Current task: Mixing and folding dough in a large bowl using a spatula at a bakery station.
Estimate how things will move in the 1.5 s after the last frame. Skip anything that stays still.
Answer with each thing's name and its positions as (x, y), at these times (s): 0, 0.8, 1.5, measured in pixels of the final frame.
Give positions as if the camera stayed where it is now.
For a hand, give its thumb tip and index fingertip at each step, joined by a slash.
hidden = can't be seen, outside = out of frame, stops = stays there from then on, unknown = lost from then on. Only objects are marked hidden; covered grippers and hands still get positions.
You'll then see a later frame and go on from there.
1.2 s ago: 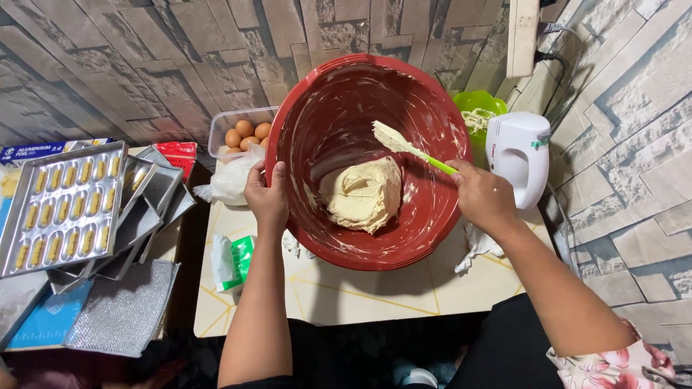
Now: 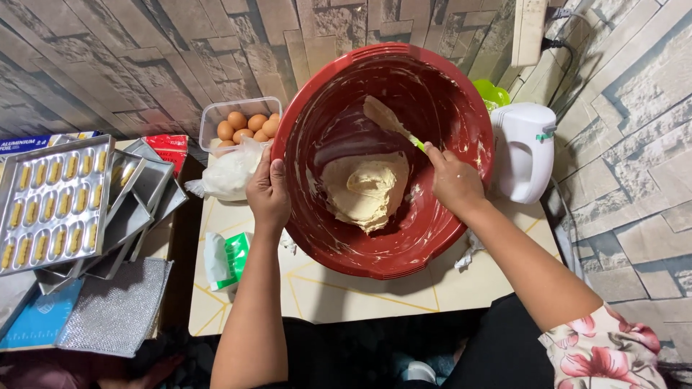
green-handled spatula: (401, 131) (401, 143) (393, 166)
right hand: (442, 171)/(427, 147) (461, 178)/(436, 156) (442, 186)/(421, 174)

